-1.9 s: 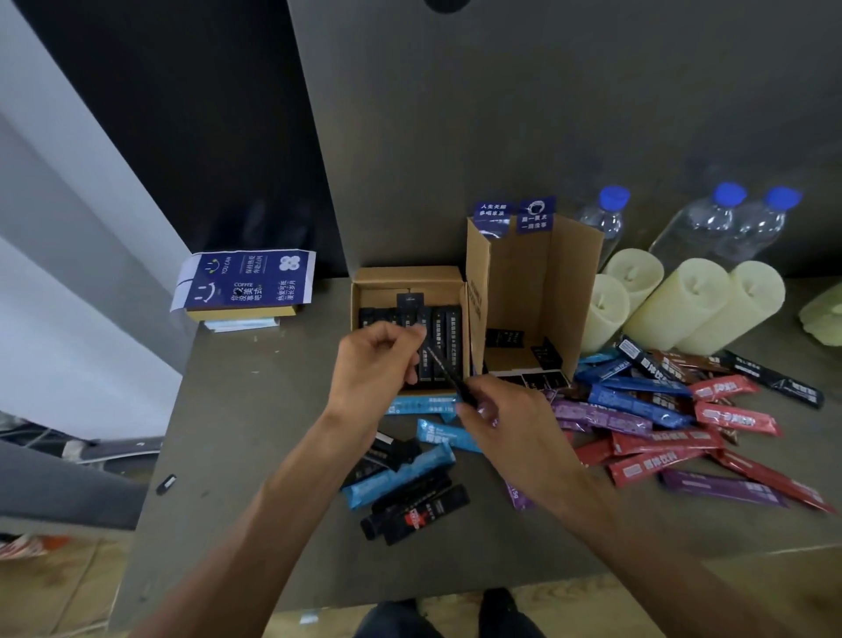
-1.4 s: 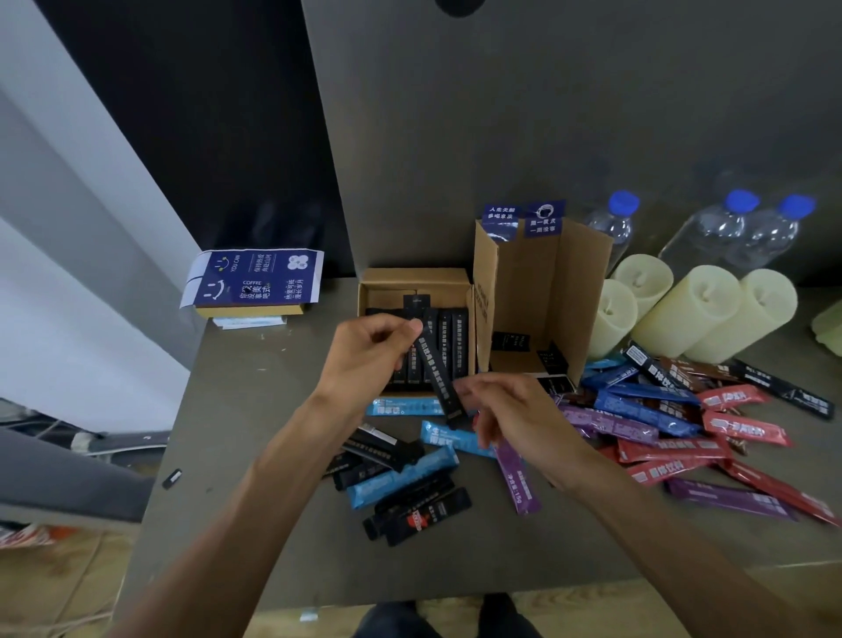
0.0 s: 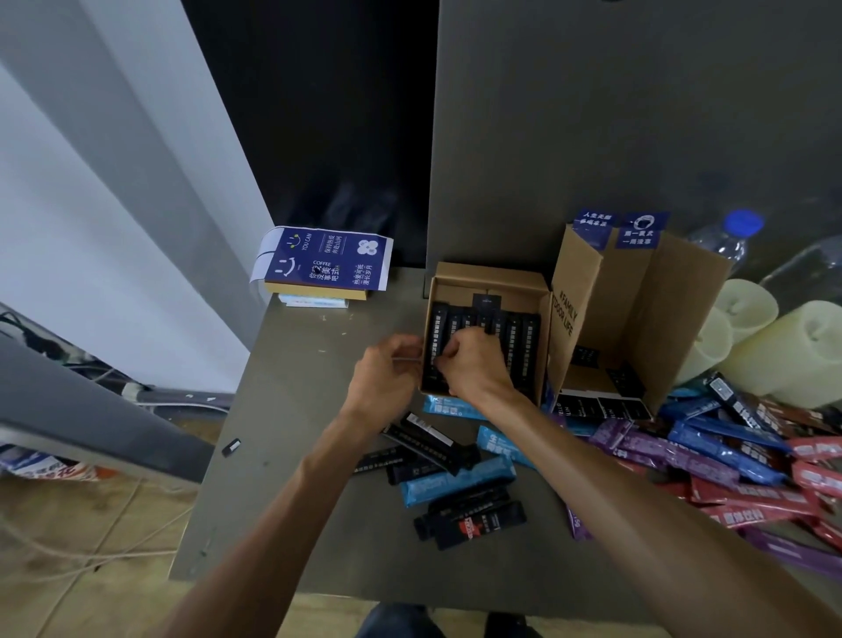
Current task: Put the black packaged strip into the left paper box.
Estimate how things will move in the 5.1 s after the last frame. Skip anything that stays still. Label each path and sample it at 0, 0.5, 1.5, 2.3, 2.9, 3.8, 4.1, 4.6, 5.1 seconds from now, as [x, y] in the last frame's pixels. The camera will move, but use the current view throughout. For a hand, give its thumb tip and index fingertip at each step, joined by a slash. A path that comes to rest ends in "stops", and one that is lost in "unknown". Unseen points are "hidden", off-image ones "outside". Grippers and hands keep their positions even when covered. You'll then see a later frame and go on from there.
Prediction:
black strip packet with white text: [421, 447] [418, 446] [453, 409] [455, 341] stops
black strip packet with white text: [379, 459] [379, 459] [379, 459] [379, 459] [379, 459] [377, 463] [384, 432] [430, 447] [444, 389]
left hand: [407, 373]/[428, 348] [374, 433]/[400, 420] [431, 431]/[433, 435] [435, 363]/[428, 340] [439, 369]/[427, 342] [362, 486]/[358, 466] [370, 468]/[367, 473] [418, 466]/[423, 484] [446, 394]/[445, 407]
right hand: [443, 360]/[441, 365] [447, 442]/[448, 444] [478, 414]/[473, 418] [451, 361]/[459, 348] [454, 353]/[457, 358] [457, 438]/[463, 447] [445, 439]/[443, 435] [440, 407]/[439, 421] [463, 433]/[465, 441]

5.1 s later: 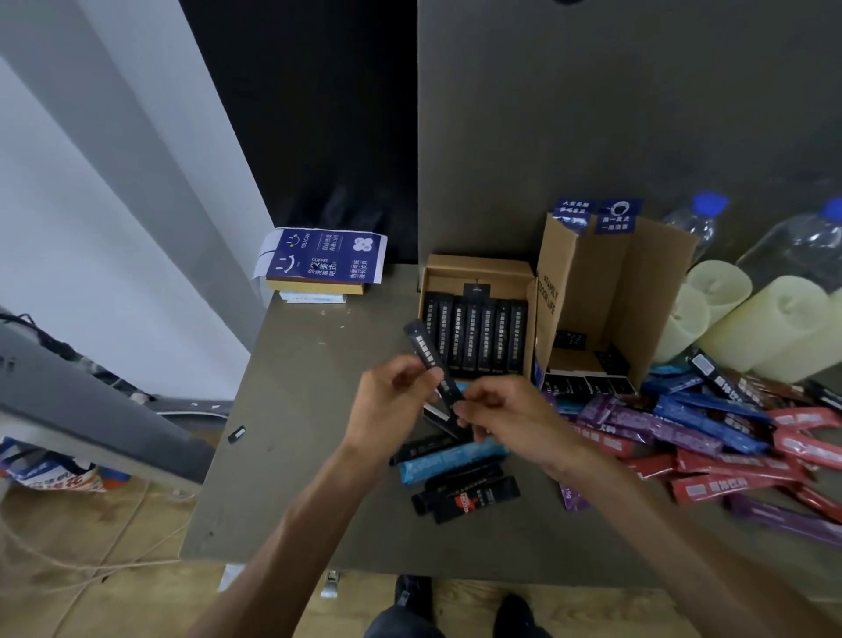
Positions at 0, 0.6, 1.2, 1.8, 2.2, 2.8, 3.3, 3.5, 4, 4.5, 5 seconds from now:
black strip packet with white text: [435, 367] [485, 329] [487, 326] [486, 328] [475, 336] [475, 336] [475, 336] [475, 336] [475, 336] hidden hidden
black strip packet with white text: [424, 447] hidden hidden hidden hidden [470, 459] [474, 437] [476, 430] [465, 412] [485, 346] [481, 328]
left hand: [437, 371]/[437, 384] [494, 343]/[493, 331] [503, 342]/[499, 335] [504, 346]/[499, 336] [475, 398]/[477, 398] [444, 466]/[445, 467] [440, 448]/[448, 458] [443, 445]/[449, 447] [430, 440]/[438, 429] [470, 358]/[475, 356] [479, 341]/[483, 338]
right hand: [455, 408]/[457, 415] [541, 381]/[544, 369] [545, 380]/[540, 374] [549, 378]/[543, 375] [532, 419]/[537, 422] [496, 449]/[494, 443] [511, 407]/[498, 412] [507, 405]/[499, 420] [514, 400]/[501, 377] [485, 388]/[485, 394] [519, 386]/[514, 392]

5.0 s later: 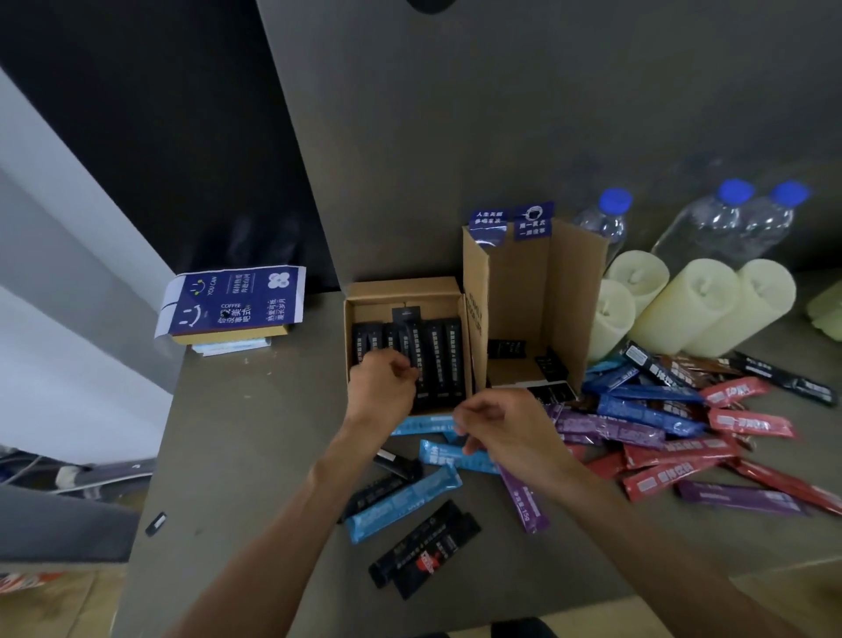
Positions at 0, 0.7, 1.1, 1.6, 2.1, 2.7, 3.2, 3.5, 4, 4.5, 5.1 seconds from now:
black strip packet with white text: [414, 542] [414, 542] [414, 542] [414, 542] [421, 535] [418, 533] [398, 528] [395, 474] [398, 359] [392, 362] [391, 365]
left hand: [414, 369]/[417, 366] [425, 370]/[416, 355] [424, 370]/[417, 357] [411, 446]/[414, 448] [384, 558]/[386, 556] [402, 574]/[398, 565] [373, 549]/[371, 534] [379, 467]/[388, 458] [358, 437]/[380, 394] [357, 429]/[378, 383] [337, 446]/[354, 430]
right hand: [457, 416]/[453, 424] [470, 414]/[465, 417] [473, 415]/[470, 419] [460, 473]/[460, 480] [451, 533]/[453, 513] [459, 503]/[446, 492] [447, 513]/[446, 508] [418, 488]/[414, 486] [414, 370]/[413, 385] [402, 375]/[406, 380] [410, 391]/[418, 409]

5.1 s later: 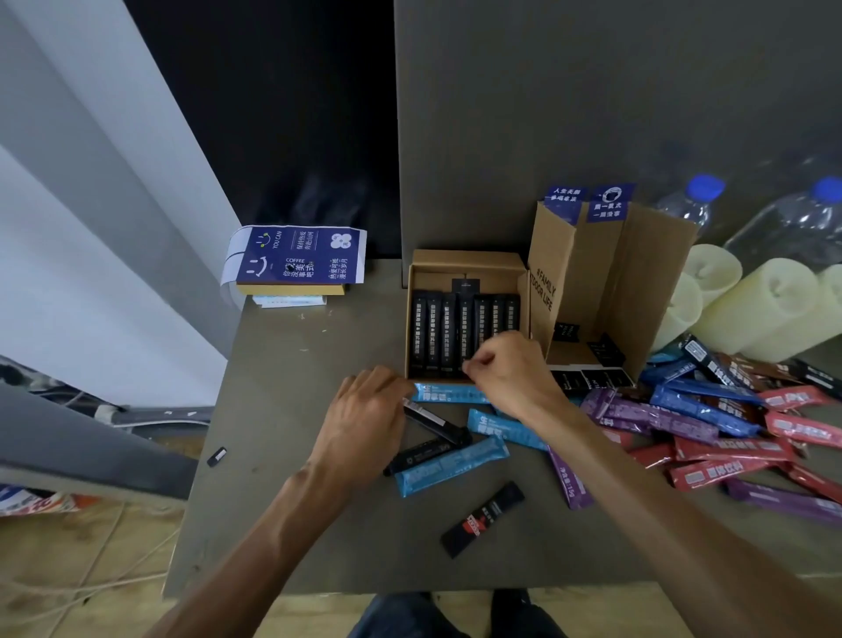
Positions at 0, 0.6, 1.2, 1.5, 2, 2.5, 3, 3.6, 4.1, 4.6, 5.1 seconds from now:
black strip packet with white text: [421, 455] [421, 455] [450, 439] [460, 425] [466, 420] [468, 329] stops
black strip packet with red logo: [435, 422] [414, 422] [438, 417] [438, 417] [438, 417] [438, 417] [438, 417] [438, 417] [438, 417] [410, 419] [435, 439]
left hand: [393, 404]/[411, 392] [389, 438]/[394, 428] [410, 438]/[408, 442] [418, 428]/[409, 414] [448, 435]/[450, 430] [456, 346]/[458, 344] [459, 345]/[454, 341] [451, 366]/[461, 316] [448, 366]/[460, 317] [385, 430]/[389, 419] [414, 448]/[414, 447]
right hand: [468, 361]/[473, 378] [485, 434]/[486, 442] [484, 422]/[478, 444] [505, 436]/[486, 427] [507, 402]/[497, 388] [505, 378]/[491, 355] [503, 364]/[487, 354] [470, 376]/[480, 338] [481, 375]/[481, 345] [500, 432]/[489, 427] [466, 405]/[462, 421]

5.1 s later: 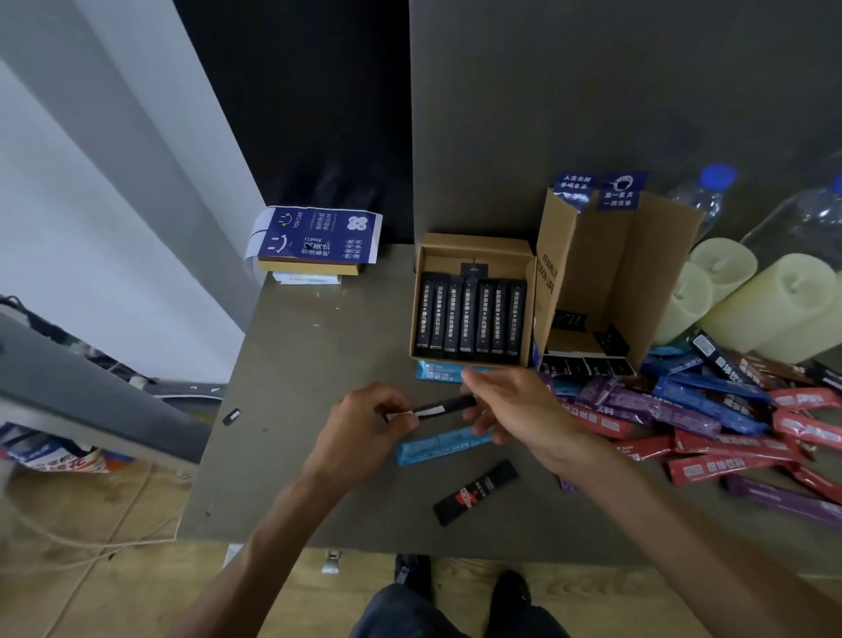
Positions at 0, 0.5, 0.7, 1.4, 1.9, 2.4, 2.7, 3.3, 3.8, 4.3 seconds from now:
black strip packet with red logo: [432, 409] [440, 387] [437, 387] [428, 314] [426, 318] [426, 314] [426, 314] [426, 314] [426, 314] hidden
black strip packet with red logo: [475, 492] [475, 492] [475, 492] [475, 492] [475, 492] [475, 492] [475, 492] [486, 470] [462, 407] [428, 313]
left hand: [412, 419]/[412, 417] [393, 368]/[408, 367] [403, 361]/[416, 360] [400, 353]/[424, 329] [394, 359]/[423, 332] [386, 384]/[401, 360] [450, 448]/[452, 443] [470, 467]/[466, 458] [440, 376]/[442, 367] [409, 343]/[425, 319]
right hand: [463, 379]/[460, 395] [471, 386]/[464, 383] [454, 397]/[448, 395] [438, 328]/[433, 338] [432, 334]/[437, 332] [468, 375]/[475, 384] [505, 461]/[510, 466] [509, 473]/[509, 473] [474, 430]/[475, 434] [442, 329]/[434, 333]

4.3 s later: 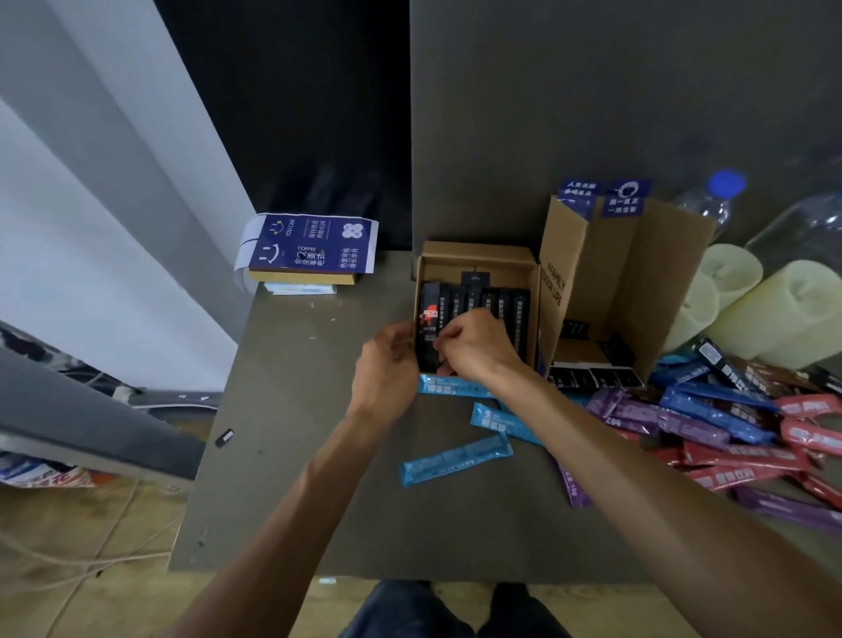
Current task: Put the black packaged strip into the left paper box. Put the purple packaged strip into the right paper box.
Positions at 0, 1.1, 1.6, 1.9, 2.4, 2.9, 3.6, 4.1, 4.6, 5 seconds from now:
purple strip packet: [554, 421] [554, 421] [554, 421] [557, 432] [599, 426] [646, 409] [629, 400] [648, 367] [613, 348] [560, 292]
left hand: [411, 358]/[427, 332] [415, 393]/[433, 374] [569, 464]/[586, 461] [603, 473]/[570, 463] [597, 467]/[605, 477] [640, 458]/[654, 457] [620, 382]/[611, 348] [662, 361]/[647, 355] [632, 404]/[639, 405] [548, 350]/[591, 330]
right hand: [444, 342]/[436, 346] [469, 360]/[474, 373] [643, 453]/[642, 459] [659, 480]/[655, 482] [653, 450]/[654, 392] [686, 390]/[678, 398] [684, 467]/[676, 437] [724, 416]/[714, 416] [640, 385]/[633, 388] [569, 309]/[576, 303]

